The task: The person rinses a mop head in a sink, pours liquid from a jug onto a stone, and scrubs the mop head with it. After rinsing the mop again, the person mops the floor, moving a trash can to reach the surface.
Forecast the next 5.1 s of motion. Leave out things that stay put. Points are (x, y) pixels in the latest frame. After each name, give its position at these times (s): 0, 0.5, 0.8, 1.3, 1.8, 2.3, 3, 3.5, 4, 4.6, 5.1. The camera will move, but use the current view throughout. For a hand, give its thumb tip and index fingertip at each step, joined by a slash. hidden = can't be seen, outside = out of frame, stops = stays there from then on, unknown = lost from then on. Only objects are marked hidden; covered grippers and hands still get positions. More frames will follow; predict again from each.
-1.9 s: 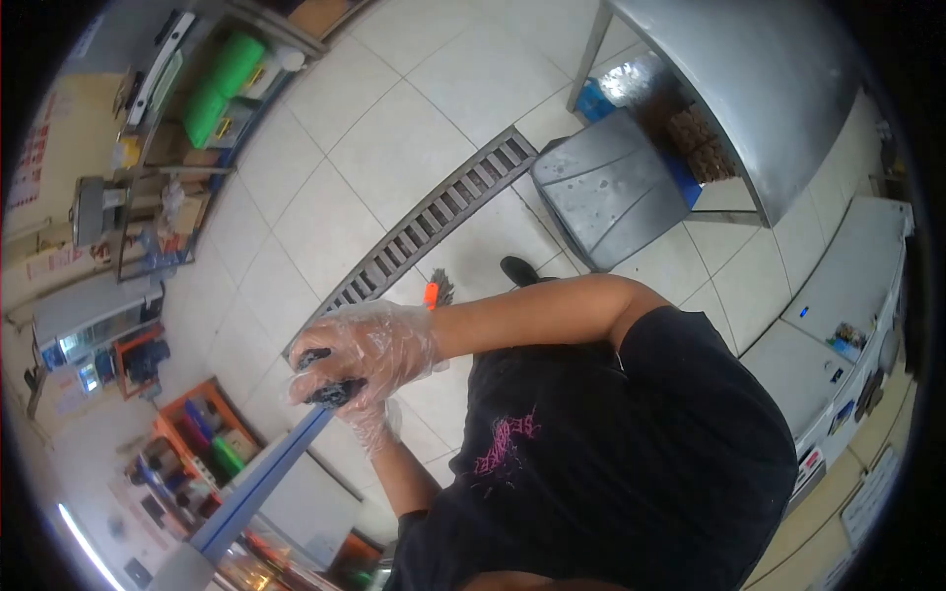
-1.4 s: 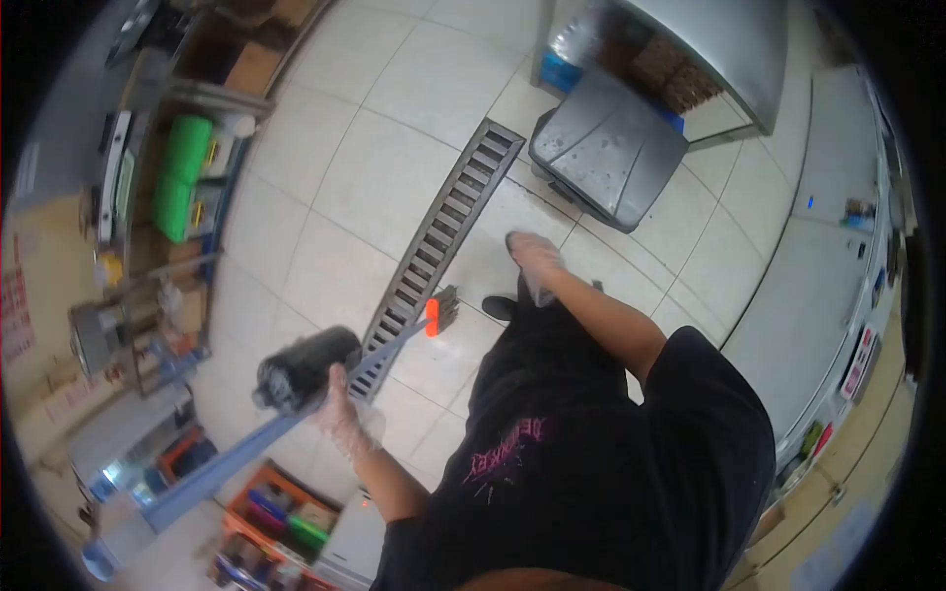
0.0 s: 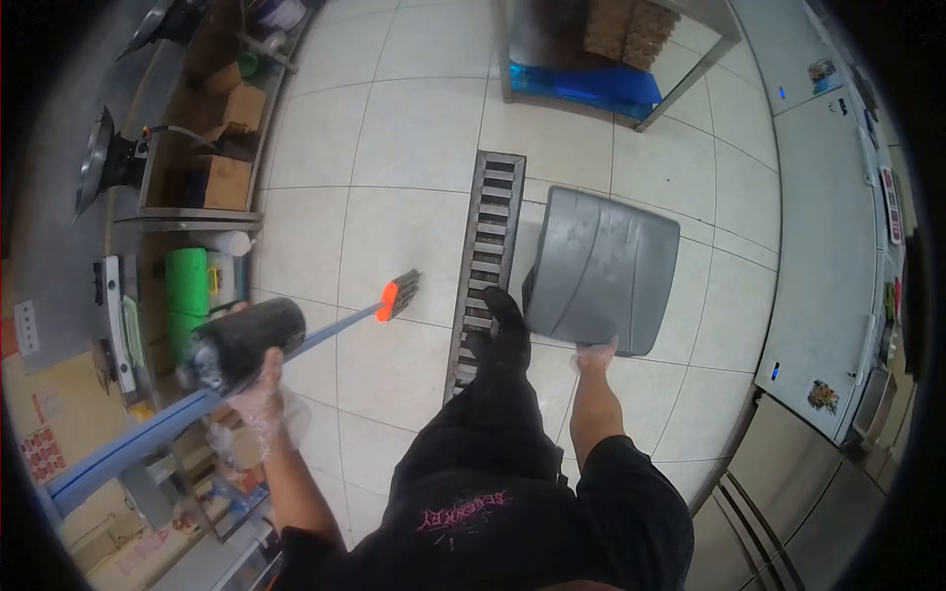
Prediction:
mop with blue handle and orange head: (303, 346) (236, 318) (197, 202) (174, 47) outside outside outside outside outside outside outside
dark plastic bottle: (244, 343) (264, 292) (210, 180) (197, 15) outside outside outside outside outside outside outside
gray lidded trash can: (602, 270) (592, 302) stops
left hand: (272, 345)/(223, 321) (290, 309)/(271, 282) (229, 187)/(232, 175) (203, 18)/(203, 20) outside outside outside unknown
right hand: (616, 334)/(602, 325) (402, 311)/(426, 267) (207, 213)/(184, 147) (190, 33)/(181, 7) unknown

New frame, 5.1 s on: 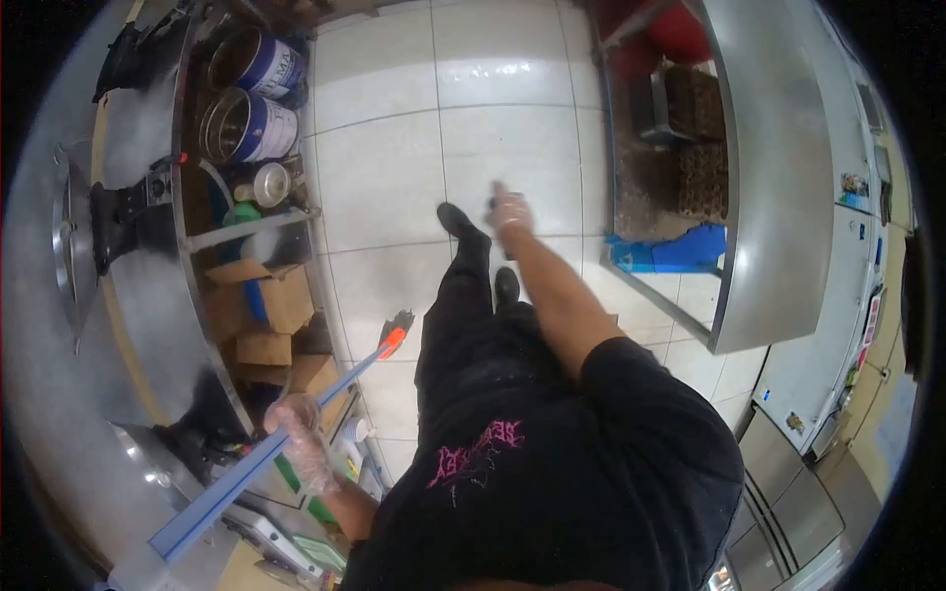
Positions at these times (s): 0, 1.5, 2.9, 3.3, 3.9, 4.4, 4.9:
mop with blue handle and orange head: (322, 399) (486, 573) outside outside outside outside outside
dark plastic bottle: (500, 211) (660, 429) (667, 491) (628, 518) (560, 494) (579, 518) (626, 574)
left hand: (282, 407)/(302, 420) (478, 582)/(473, 578) outside outside outside outside outside
right hand: (495, 217)/(501, 187) (659, 422)/(677, 414) (668, 492)/(685, 490) (628, 521)/(644, 516) (554, 505)/(560, 492) (571, 527)/(584, 519) (620, 579)/(639, 579)

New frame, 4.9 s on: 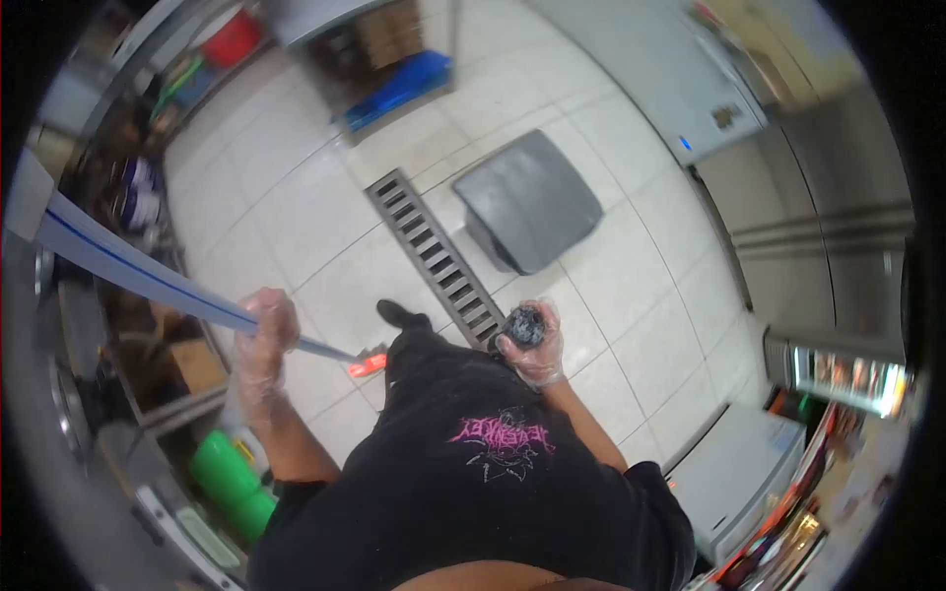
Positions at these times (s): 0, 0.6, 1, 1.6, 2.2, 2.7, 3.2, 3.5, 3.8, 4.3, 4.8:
mop with blue handle and orange head: (288, 338) (712, 292) (760, 208) (786, 119) (713, 22) outside outside outside outside outside (360, 6)
dark plastic bottle: (522, 328) (706, 354) (755, 325) (787, 193) (729, 31) outside outside outside hidden hidden hidden
left hand: (271, 289)/(276, 325) (729, 267)/(708, 284) (767, 192)/(757, 206) (784, 99)/(782, 114) (703, 4)/(707, 17) outside outside outside outside (517, 32)/(519, 46) (369, 111)/(365, 115)
right hand: (502, 339)/(540, 299) (706, 351)/(733, 344) (759, 316)/(772, 316) (787, 187)/(795, 183) (728, 27)/(734, 26) outside outside outside outside outside outside

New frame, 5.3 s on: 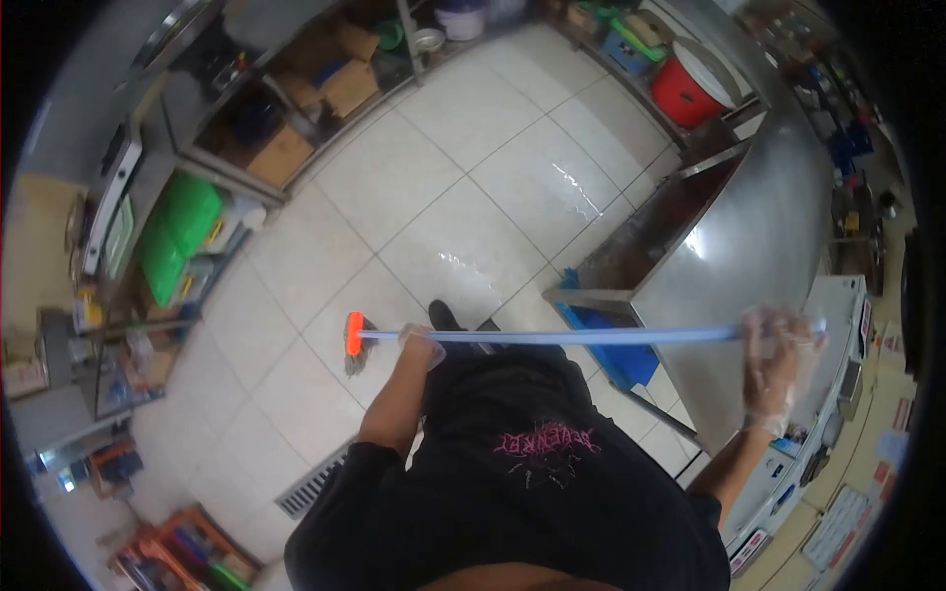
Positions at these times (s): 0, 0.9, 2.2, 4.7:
mop with blue handle and orange head: (510, 337) (537, 62) (454, 81) (447, 118)
left hand: (426, 328)/(430, 328) (536, 79)/(530, 79) (453, 93)/(450, 95) (422, 144)/(422, 146)
right hand: (759, 326)/(781, 319) (574, 94)/(571, 109) (412, 93)/(411, 103) (374, 118)/(382, 130)

